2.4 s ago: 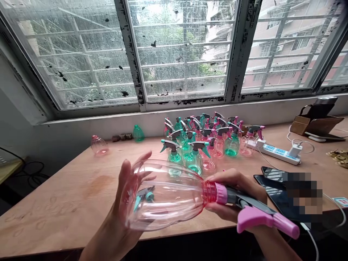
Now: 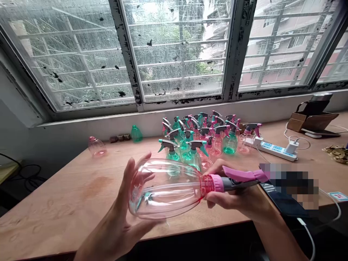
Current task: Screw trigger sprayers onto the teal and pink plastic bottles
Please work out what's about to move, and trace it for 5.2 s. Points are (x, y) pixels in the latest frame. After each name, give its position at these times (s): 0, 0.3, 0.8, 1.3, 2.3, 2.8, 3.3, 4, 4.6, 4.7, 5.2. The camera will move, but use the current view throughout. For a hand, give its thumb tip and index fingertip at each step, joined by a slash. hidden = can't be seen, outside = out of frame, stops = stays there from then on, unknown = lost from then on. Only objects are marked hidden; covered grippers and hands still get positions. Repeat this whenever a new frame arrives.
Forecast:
pink plastic bottle: (167, 188) (167, 189) (166, 193) (166, 191) (164, 195) (166, 190) (164, 191) (163, 193) (164, 193) stops
pink and grey trigger sprayer: (239, 180) (242, 181) (240, 183) (245, 187) (244, 192) (243, 187) (242, 187) (242, 193) (243, 188) stops
left hand: (157, 214)/(130, 160) (159, 212)/(138, 158) (161, 217)/(135, 160) (158, 210)/(131, 159) (156, 216)/(133, 161) (157, 210)/(132, 160) (154, 207)/(127, 162) (159, 229)/(138, 159) (158, 222)/(136, 161) (155, 212)/(129, 162) (152, 210)/(128, 163)
right hand: (203, 196)/(207, 187) (203, 196)/(207, 187) (203, 199)/(204, 189) (203, 200)/(205, 184) (198, 204)/(205, 185) (200, 199)/(206, 182) (201, 200)/(205, 182) (198, 202)/(204, 183) (199, 201)/(205, 183) (200, 200)/(205, 183) (203, 198)/(205, 183)

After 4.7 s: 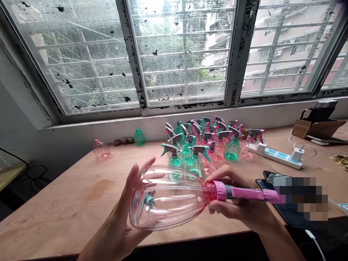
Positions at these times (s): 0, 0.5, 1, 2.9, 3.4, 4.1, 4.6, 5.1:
pink plastic bottle: (169, 196) (169, 194) (168, 197) (187, 185) (189, 182) (181, 191) (174, 195) (176, 195)
pink and grey trigger sprayer: (246, 194) (245, 192) (245, 190) (261, 182) (266, 182) (258, 195) (249, 192) (252, 194)
right hand: (203, 205)/(208, 188) (205, 203)/(208, 188) (204, 205)/(208, 188) (224, 189)/(225, 176) (225, 187)/(227, 176) (213, 197)/(219, 184) (207, 199)/(210, 183) (209, 203)/(213, 185)

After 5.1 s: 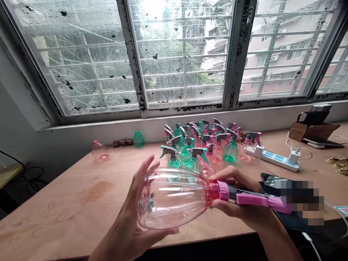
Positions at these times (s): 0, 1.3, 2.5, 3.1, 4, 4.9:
pink and grey trigger sprayer: (249, 196) (245, 197) (248, 189) (243, 189) (239, 187) (243, 190)
left hand: (177, 223)/(146, 162) (164, 236)/(146, 167) (162, 211)/(137, 166) (166, 216)/(137, 162) (161, 211)/(135, 166) (153, 211)/(136, 173)

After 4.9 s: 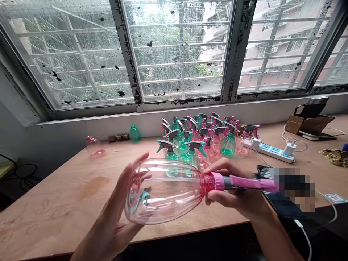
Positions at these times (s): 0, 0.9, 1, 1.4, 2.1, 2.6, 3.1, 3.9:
pink plastic bottle: (165, 191) (170, 202) (169, 198) (165, 192) (165, 190) (160, 185) (167, 173) (169, 174)
pink and grey trigger sprayer: (242, 183) (247, 184) (247, 185) (242, 184) (241, 186) (219, 168) (210, 166) (224, 166)
left hand: (149, 206)/(129, 168) (152, 215)/(131, 170) (151, 212)/(128, 169) (148, 204)/(127, 164) (157, 230)/(139, 160) (166, 222)/(125, 155) (155, 200)/(137, 179) (160, 194)/(145, 172)
right hand: (206, 193)/(207, 179) (211, 195)/(210, 180) (209, 195)/(210, 179) (206, 196)/(206, 181) (201, 202)/(205, 180) (196, 180)/(200, 186) (196, 165)/(202, 187) (205, 171)/(202, 183)

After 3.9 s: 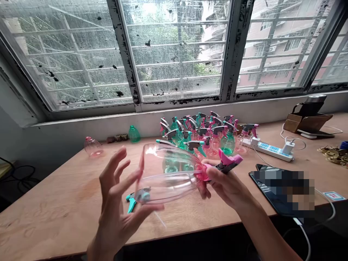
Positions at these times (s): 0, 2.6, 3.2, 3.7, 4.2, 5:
pink plastic bottle: (167, 174) (218, 156) (221, 153) stops
pink and grey trigger sprayer: (223, 165) (222, 137) stops
pink plastic bottle: (93, 148) (93, 148) (94, 139) (96, 134) (112, 151) (150, 193)
pink and grey trigger sprayer: (231, 180) (231, 180) (231, 180) (231, 181) (233, 189) (220, 179)
right hand: (204, 171)/(201, 183) (219, 140)/(233, 148) (227, 173)/(233, 170) (230, 194)/(222, 182) (223, 193)/(206, 182) (208, 184)/(202, 166)

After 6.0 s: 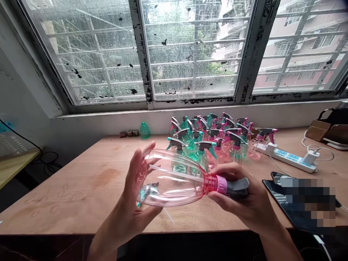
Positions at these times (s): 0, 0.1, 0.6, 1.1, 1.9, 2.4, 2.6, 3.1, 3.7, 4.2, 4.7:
pink plastic bottle: (173, 178) (172, 179) (175, 185) (172, 183) (169, 185) (170, 185) (169, 185) (171, 187) (171, 188) (170, 183) (176, 180)
pink and grey trigger sprayer: (232, 186) (233, 188) (237, 191) (233, 190) (230, 188) (232, 186) (231, 189) (234, 188) (234, 185) (232, 183) (236, 181)
left hand: (168, 202)/(137, 150) (171, 212)/(142, 149) (177, 220)/(145, 150) (173, 224)/(148, 149) (168, 205)/(139, 149) (160, 192)/(138, 151) (165, 213)/(139, 149) (167, 226)/(145, 153) (164, 207)/(141, 154) (161, 202)/(137, 154) (166, 199)/(139, 151)

